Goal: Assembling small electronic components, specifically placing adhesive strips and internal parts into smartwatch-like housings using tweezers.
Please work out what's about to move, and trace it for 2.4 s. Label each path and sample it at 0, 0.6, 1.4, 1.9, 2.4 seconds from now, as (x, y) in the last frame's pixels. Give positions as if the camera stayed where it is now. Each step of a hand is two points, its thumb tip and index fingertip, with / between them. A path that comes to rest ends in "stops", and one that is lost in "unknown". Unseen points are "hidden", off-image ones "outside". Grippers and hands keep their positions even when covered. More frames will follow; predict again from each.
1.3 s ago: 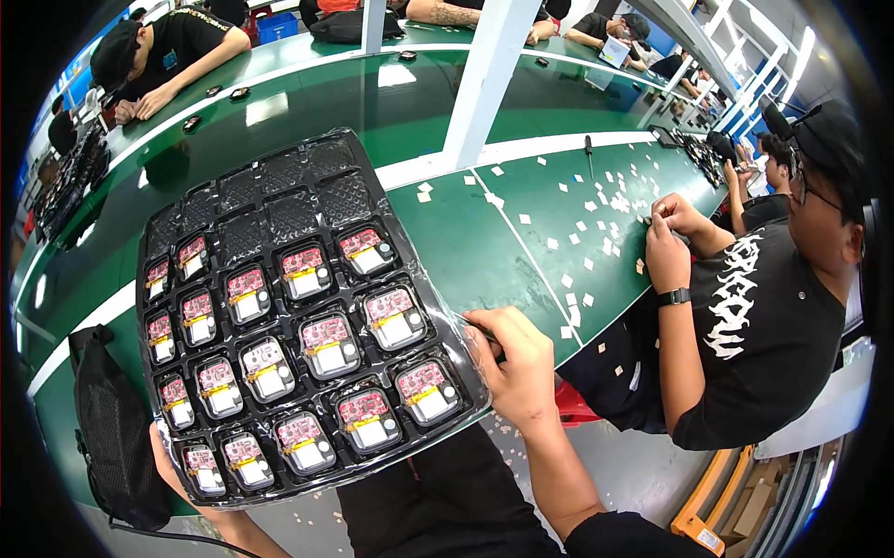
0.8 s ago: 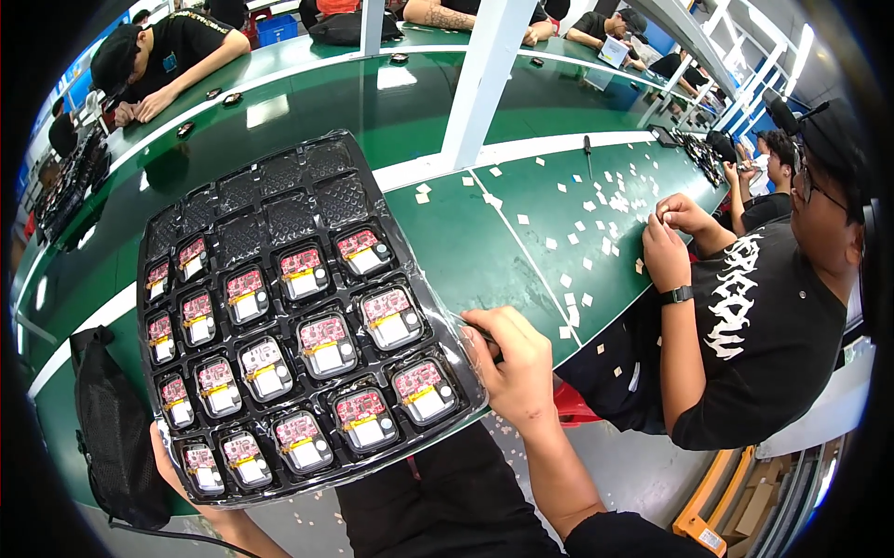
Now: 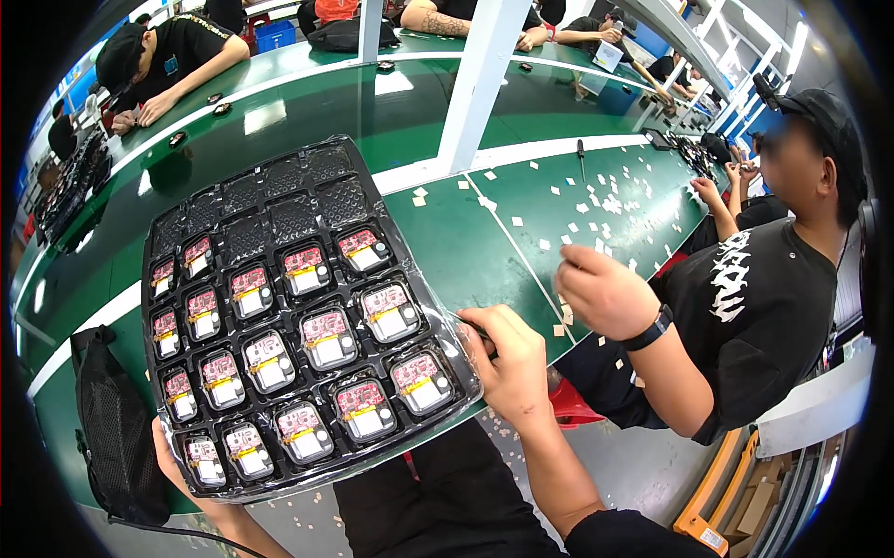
smartwatch housing with red circuit board: hidden (530, 315) (498, 461) (402, 509) (408, 501)
metal tweezers: (455, 317) (456, 322) (542, 475) (454, 501) (436, 486)
left hand: (181, 427)/(178, 403) (171, 442)/(162, 423) (458, 540)/(447, 502) (425, 535)/(392, 480) (429, 527)/(394, 475)
right hand: (466, 327)/(466, 314) (476, 332)/(477, 321) (497, 482)/(530, 437) (436, 534)/(447, 487) (439, 487)/(442, 477)

